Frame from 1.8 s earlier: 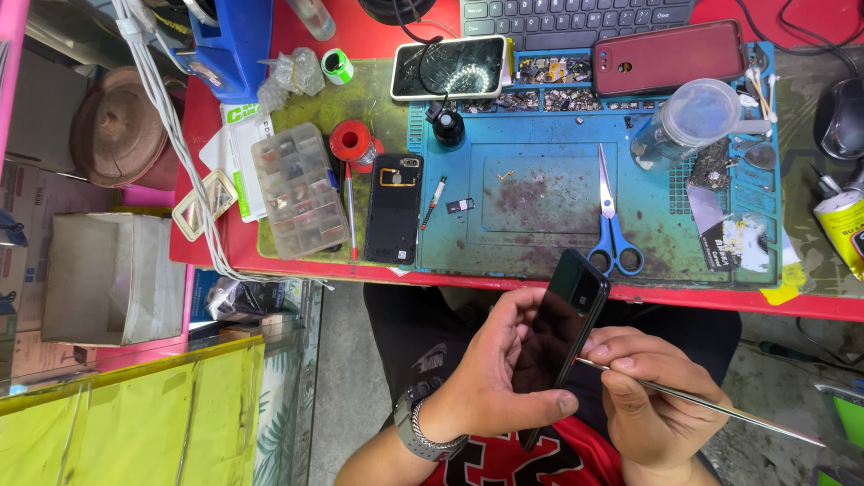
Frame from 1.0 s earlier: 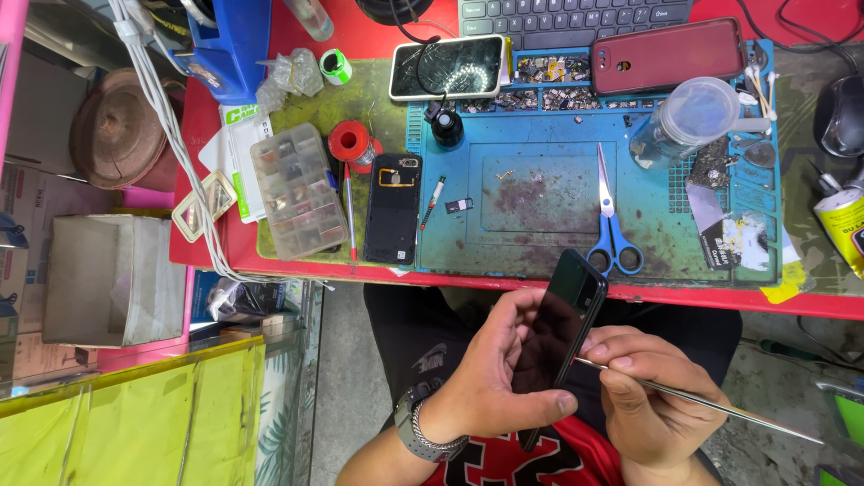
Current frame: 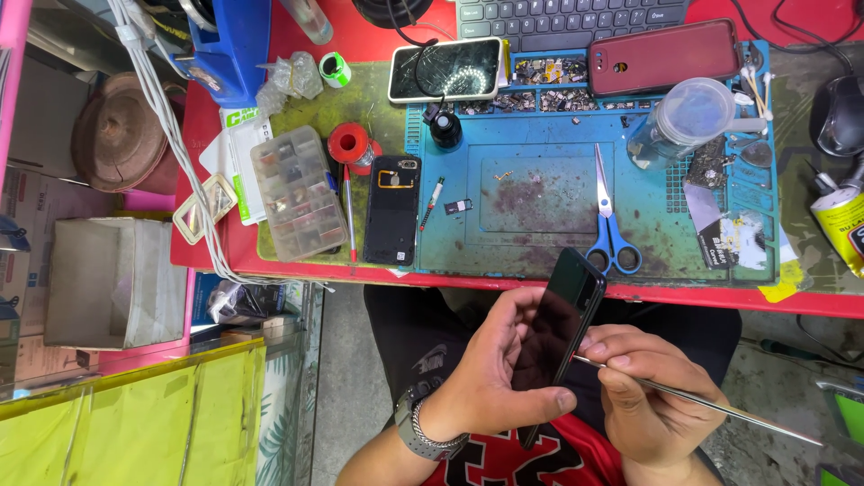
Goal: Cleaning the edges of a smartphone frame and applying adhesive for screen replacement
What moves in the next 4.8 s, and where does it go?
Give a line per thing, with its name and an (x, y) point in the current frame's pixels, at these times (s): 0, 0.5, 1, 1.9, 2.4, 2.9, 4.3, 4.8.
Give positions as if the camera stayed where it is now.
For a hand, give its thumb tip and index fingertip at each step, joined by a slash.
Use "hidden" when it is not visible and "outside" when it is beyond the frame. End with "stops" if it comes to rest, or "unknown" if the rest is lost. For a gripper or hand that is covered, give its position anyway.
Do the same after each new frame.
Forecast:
left hand: (569, 401)/(554, 298) (568, 396)/(553, 299) (573, 389)/(545, 289) (572, 389)/(544, 290) (574, 391)/(550, 290) (576, 388)/(547, 287) stops

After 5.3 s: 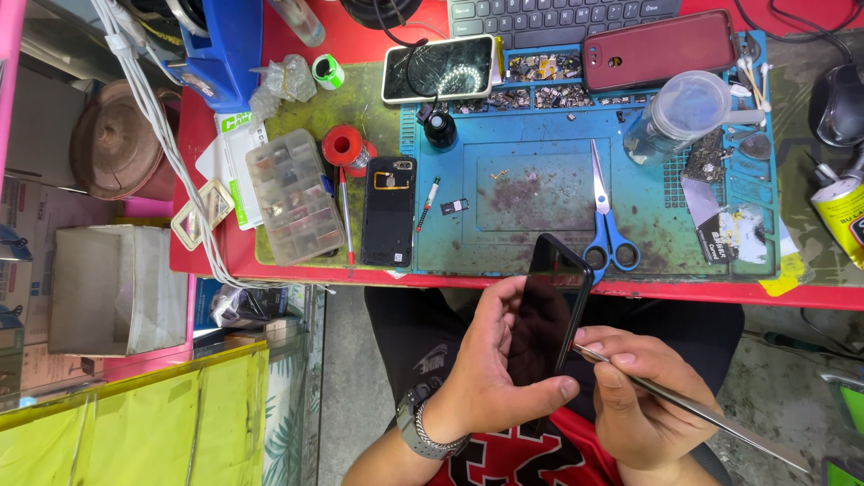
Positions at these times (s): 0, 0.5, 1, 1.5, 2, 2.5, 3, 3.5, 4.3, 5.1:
black smartphone without back cover: (548, 324) (547, 323) (549, 324) (547, 325) (549, 325) (556, 338) (476, 343) (456, 335) (479, 316) (498, 345)
long metal tweezers: (691, 406) (689, 407) (691, 409) (689, 409) (690, 409) (691, 403) (788, 227) (784, 214) (798, 219) (798, 219)
left hand: (573, 385)/(543, 287) (572, 382)/(543, 287) (573, 385)/(539, 285) (572, 384)/(539, 286) (572, 387)/(541, 284) (563, 382)/(562, 302) (485, 359)/(486, 311) (446, 329)/(455, 305) (457, 310)/(469, 283) (457, 314)/(464, 301)
right hand: (606, 368)/(619, 365) (600, 366)/(615, 364) (600, 367)/(615, 367) (601, 366)/(614, 366) (605, 369)/(617, 368) (611, 373)/(620, 361) (780, 261)/(776, 275) (804, 245)/(821, 252) (655, 296)/(650, 285) (550, 372)/(554, 380)

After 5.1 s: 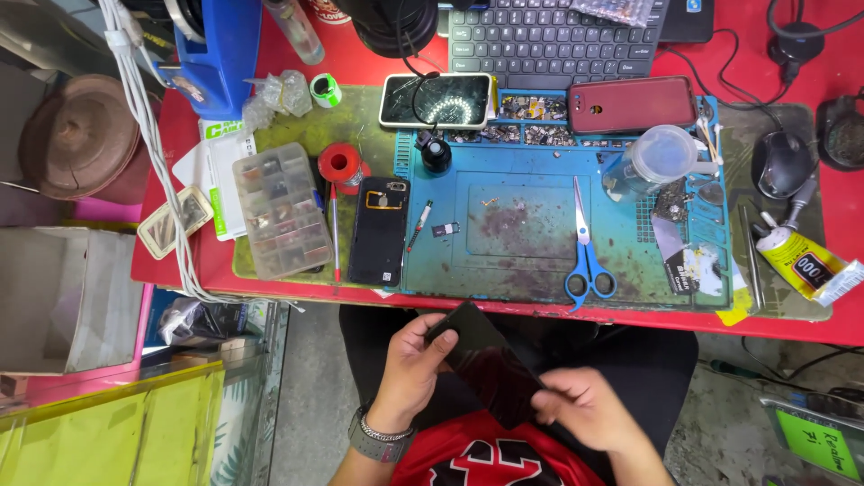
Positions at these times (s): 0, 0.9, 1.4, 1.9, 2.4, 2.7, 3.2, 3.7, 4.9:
black smartphone without back cover: (489, 364) (498, 309) (533, 255) stops
blue-handled scissors: (585, 246) (585, 246) (585, 246) (585, 246) (610, 238) stops
silver precision screwdriver: (799, 204) (799, 204) (799, 204) (799, 204) (799, 204) (799, 204) (799, 204) (853, 184) (762, 223)
left hand: (452, 333)/(457, 319) (441, 319)/(436, 294) (469, 271)/(481, 260) (476, 284)/(484, 268) (476, 284)/(487, 268) (478, 284)/(488, 266) (473, 283)/(480, 265) (491, 223)/(494, 216) (515, 93)/(532, 92)
right hand: (537, 392)/(540, 400) (566, 325)/(574, 288) (581, 268)/(579, 263) (595, 285)/(582, 270) (616, 262)/(623, 244) (656, 260)/(664, 247) (794, 210)/(817, 231) (830, 223)/(817, 227) (765, 244)/(755, 243)

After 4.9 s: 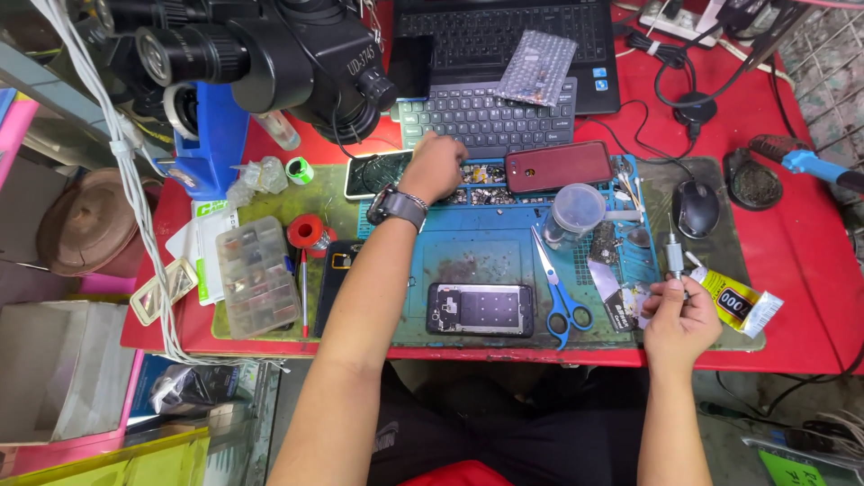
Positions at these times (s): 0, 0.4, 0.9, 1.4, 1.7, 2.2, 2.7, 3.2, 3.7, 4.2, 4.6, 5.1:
black smartphone without back cover: (479, 309) (479, 309) (484, 311) (484, 310) (480, 311) (487, 311) (490, 311) (493, 298) (489, 277) stops
silver precision screwdriver: (675, 262) (666, 272) (578, 289) (537, 267) (530, 261) (540, 294) (593, 291) (610, 290) stops
left hand: (450, 165)/(465, 162) (465, 294)/(462, 278) (456, 325)/(444, 295) (436, 312)/(439, 290) (434, 308)/(436, 296) (446, 334)/(452, 301) (455, 336)/(461, 296) (463, 312)/(467, 277) (471, 270)/(450, 254) (470, 264)/(455, 255) stops
right hand: (677, 280)/(671, 280) (668, 283)/(680, 287) (586, 290)/(602, 277) (522, 273)/(560, 241) (516, 270)/(549, 241) (524, 296)/(569, 271) (576, 289)/(628, 274) (605, 288)/(648, 273) (605, 288)/(644, 270) (601, 290)/(640, 271) stops

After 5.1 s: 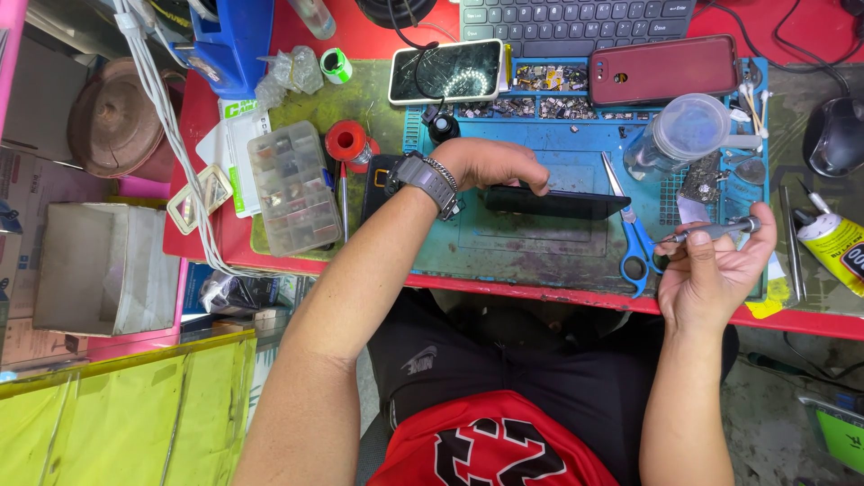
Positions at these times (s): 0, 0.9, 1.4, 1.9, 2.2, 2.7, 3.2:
black smartphone without back cover: (556, 203) (557, 203) (557, 203) (557, 203) (558, 203) (558, 234) (536, 251)
silver precision screwdriver: (707, 231) (709, 232) (709, 231) (708, 231) (709, 231) (709, 233) (589, 256)
left hand: (546, 189)/(527, 180) (547, 188)/(528, 179) (546, 188)/(526, 178) (546, 189)/(525, 179) (546, 189)/(521, 176) (530, 250)/(528, 211) (511, 283)/(509, 244)
right hand: (697, 231)/(755, 210) (698, 231)/(755, 210) (698, 232)/(754, 210) (696, 233)/(754, 211) (697, 233)/(754, 211) (705, 232)/(757, 211) (567, 262)/(629, 224)

